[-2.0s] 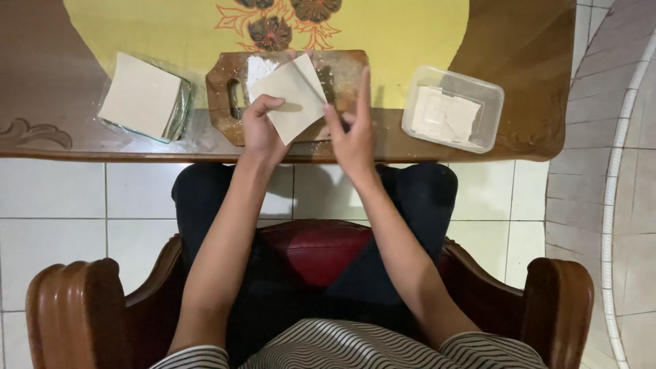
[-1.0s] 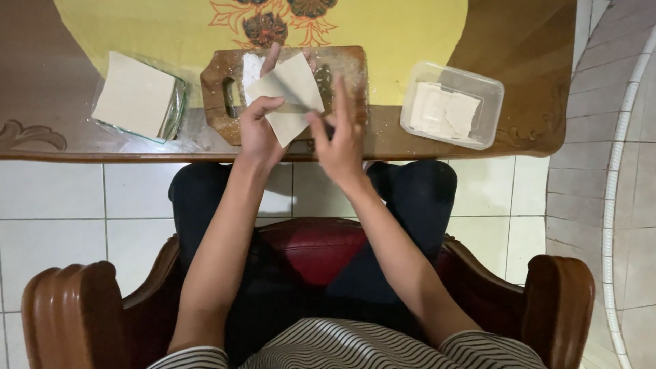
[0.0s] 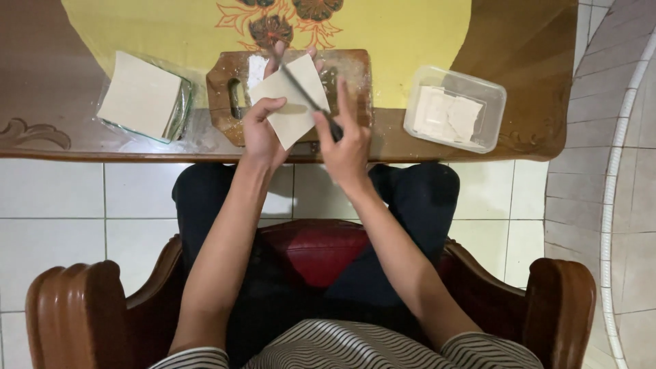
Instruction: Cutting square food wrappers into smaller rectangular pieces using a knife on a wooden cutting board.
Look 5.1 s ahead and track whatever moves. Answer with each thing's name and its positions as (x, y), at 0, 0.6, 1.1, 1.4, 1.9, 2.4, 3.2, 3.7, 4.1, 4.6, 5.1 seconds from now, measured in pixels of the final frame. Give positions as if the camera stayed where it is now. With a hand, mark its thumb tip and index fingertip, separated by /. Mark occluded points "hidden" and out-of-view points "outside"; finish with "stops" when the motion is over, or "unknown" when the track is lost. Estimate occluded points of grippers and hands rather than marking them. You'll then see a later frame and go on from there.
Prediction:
square cream dough wrapper: (291, 100) (286, 93) (293, 99) (292, 95) (286, 95) (288, 93) (283, 88) (289, 92) (294, 106) (300, 97) (299, 96)
black-handled knife: (311, 100) (305, 110) (326, 96) (322, 99) (299, 119) (321, 93) (296, 110) (334, 90) (347, 70) (318, 92) (306, 102)
left hand: (285, 102)/(286, 65) (281, 97)/(275, 42) (290, 108)/(279, 50) (281, 86)/(291, 55) (275, 77)/(293, 47) (278, 82)/(288, 54) (276, 91)/(269, 36) (280, 94)/(278, 38) (252, 63)/(298, 49) (290, 92)/(305, 80) (294, 100)/(309, 89)
right hand: (313, 113)/(340, 79) (312, 123)/(338, 87) (324, 105)/(346, 72) (321, 106)/(343, 72) (301, 133)/(321, 94) (322, 108)/(353, 72) (305, 126)/(331, 91) (345, 97)/(371, 68) (322, 119)/(354, 77) (305, 119)/(352, 70) (320, 113)/(345, 70)

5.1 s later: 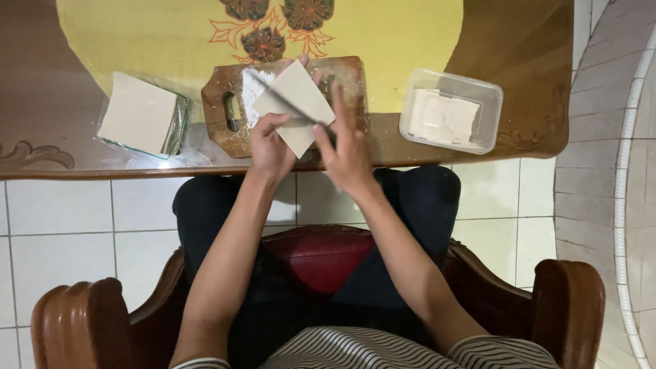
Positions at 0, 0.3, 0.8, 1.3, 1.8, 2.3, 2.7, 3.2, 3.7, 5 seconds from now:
black-handled knife: (300, 115) (297, 116) (324, 97) (316, 115) (322, 108) (310, 119) (308, 117) (323, 105) (361, 78) (315, 111)
left hand: (289, 112)/(304, 100) (295, 106)/(307, 85) (293, 106)/(278, 61) (287, 100)/(278, 53) (284, 102)/(279, 55) (275, 95)/(276, 54) (274, 83)/(294, 60) (263, 81)/(295, 61) (278, 89)/(286, 61) (289, 94)/(297, 65)
right hand: (314, 125)/(337, 81) (310, 124)/(337, 79) (335, 110)/(369, 74) (322, 124)/(346, 87) (331, 116)/(363, 80) (321, 127)/(342, 89) (316, 126)/(342, 85) (323, 115)/(370, 74) (327, 112)/(364, 85) (322, 123)/(360, 82)

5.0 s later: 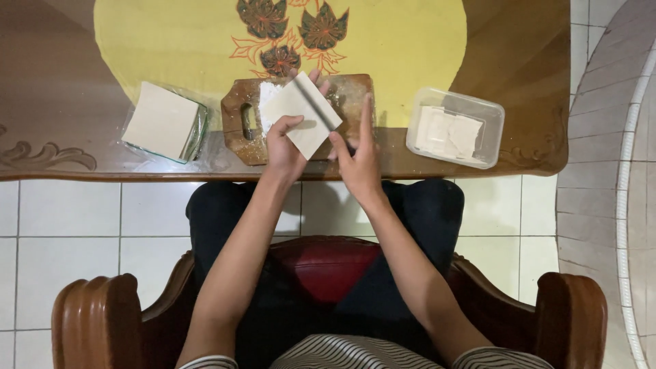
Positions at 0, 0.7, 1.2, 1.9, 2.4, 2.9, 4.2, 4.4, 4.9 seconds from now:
black-handled knife: (327, 122) (330, 119) (316, 129) (322, 121) (326, 116) (327, 117) (319, 126) (321, 128) (332, 118)
left hand: (304, 105)/(312, 79) (301, 117)/(301, 68) (301, 130)/(309, 74) (292, 105)/(304, 71) (297, 112)/(309, 92) (307, 118)/(318, 71) (306, 107)/(320, 75) (309, 114)/(319, 83) (303, 130)/(301, 103)
right hand: (333, 133)/(371, 96) (334, 133)/(371, 94) (323, 137)/(362, 96) (324, 129)/(366, 85) (330, 128)/(363, 96) (329, 129)/(357, 100) (323, 132)/(346, 97) (327, 135)/(350, 103) (336, 126)/(370, 93)

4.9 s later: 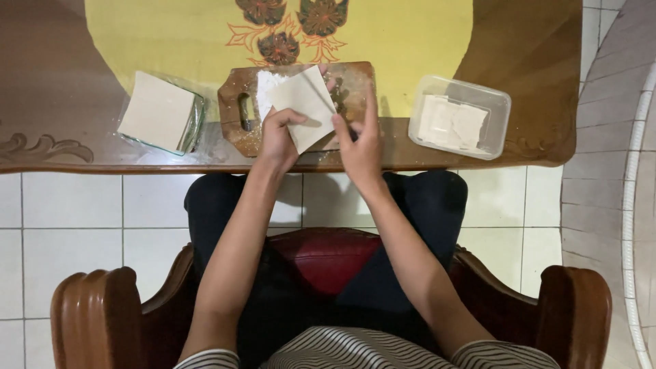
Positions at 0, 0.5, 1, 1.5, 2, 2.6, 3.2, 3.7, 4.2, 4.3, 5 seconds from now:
square cream dough wrapper: (304, 107) (306, 110) (299, 103) (296, 103) (311, 102) (318, 103) (292, 86) (292, 84) (295, 84) (297, 90) (301, 92)
black-handled knife: (331, 109) (312, 117) (331, 98) (312, 122) (365, 80) (382, 70) (306, 116) (325, 103) (327, 97) (318, 114) (330, 102)
left hand: (303, 121)/(300, 93) (306, 117)/(306, 94) (301, 110)/(293, 57) (299, 113)/(294, 53) (300, 110)/(301, 56) (310, 96)/(320, 97) (265, 68)/(304, 67) (262, 63)/(306, 61) (267, 69)/(307, 69) (273, 69)/(311, 71) (266, 75)/(305, 73)
right hand: (335, 116)/(371, 82) (320, 126)/(346, 86) (345, 115)/(364, 86) (320, 135)/(337, 103) (335, 115)/(372, 84) (370, 97)/(404, 72) (319, 130)/(342, 94) (335, 113)/(360, 81) (337, 109)/(360, 81) (325, 121)/(346, 88) (335, 111)/(356, 94)

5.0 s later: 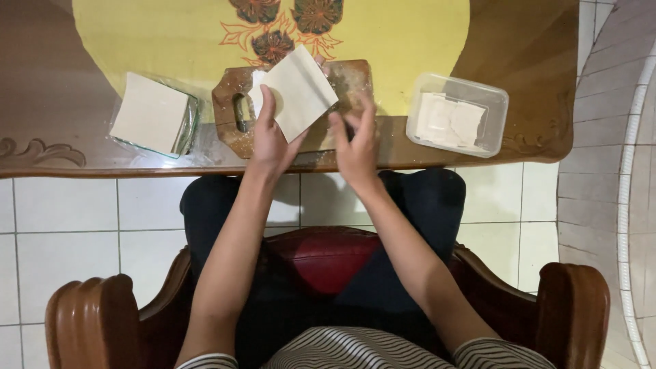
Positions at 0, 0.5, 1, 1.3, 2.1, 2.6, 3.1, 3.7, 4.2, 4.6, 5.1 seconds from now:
square cream dough wrapper: (297, 92) (300, 96) (305, 100) (305, 100) (310, 98) (326, 116) (287, 88) (288, 89) (298, 92) (284, 88) (288, 88)
black-handled knife: (327, 103) (326, 106) (335, 100) (336, 100) (348, 77) (377, 73) (328, 99) (327, 100) (326, 107) (309, 106) (335, 92)
left hand: (262, 75)/(301, 73) (271, 86)/(307, 85) (279, 85)/(316, 81) (279, 83)/(315, 78) (290, 91)/(310, 85) (324, 109)/(301, 112) (264, 81)/(312, 64) (264, 84)/(303, 57) (270, 72)/(315, 60) (257, 65)/(299, 53) (264, 71)/(304, 55)
right hand: (333, 112)/(354, 93) (331, 114)/(355, 90) (338, 107)/(363, 86) (341, 106)/(367, 84) (328, 120)/(360, 85) (350, 102)/(390, 68) (336, 112)/(367, 81) (336, 112)/(365, 81) (336, 116)/(361, 84) (325, 119)/(345, 87) (351, 102)/(367, 79)

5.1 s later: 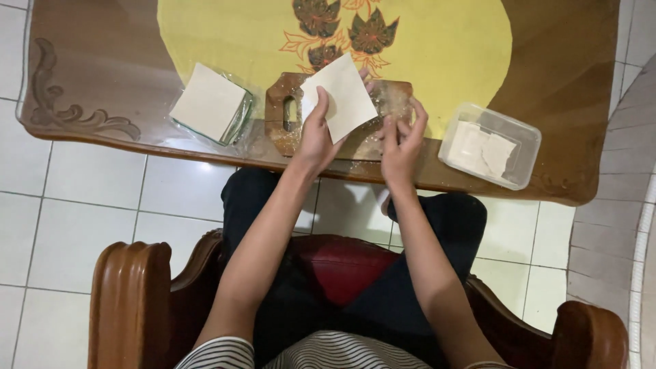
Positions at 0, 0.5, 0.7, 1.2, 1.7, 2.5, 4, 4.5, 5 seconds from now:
square cream dough wrapper: (338, 97) (340, 97) (340, 96) (348, 101) (349, 107) (352, 108) (341, 100) stops
black-handled knife: (379, 108) (373, 114) (377, 107) (365, 118) (378, 117) (365, 118) (373, 112) (352, 121) (374, 112)
left hand: (322, 79)/(357, 70) (328, 68)/(358, 66) (323, 86)/(351, 80) (336, 66)/(368, 63) (342, 86)/(355, 88) (348, 95)/(339, 89) (322, 73)/(350, 69) (324, 71)/(358, 66) (321, 70)/(351, 68)
right hand: (392, 118)/(411, 99) (378, 128)/(396, 103) (384, 116)/(406, 92) (373, 130)/(393, 103) (383, 119)/(422, 89) (371, 127)/(406, 96) (383, 123)/(404, 99) (357, 133)/(375, 103) (383, 118)/(404, 93)

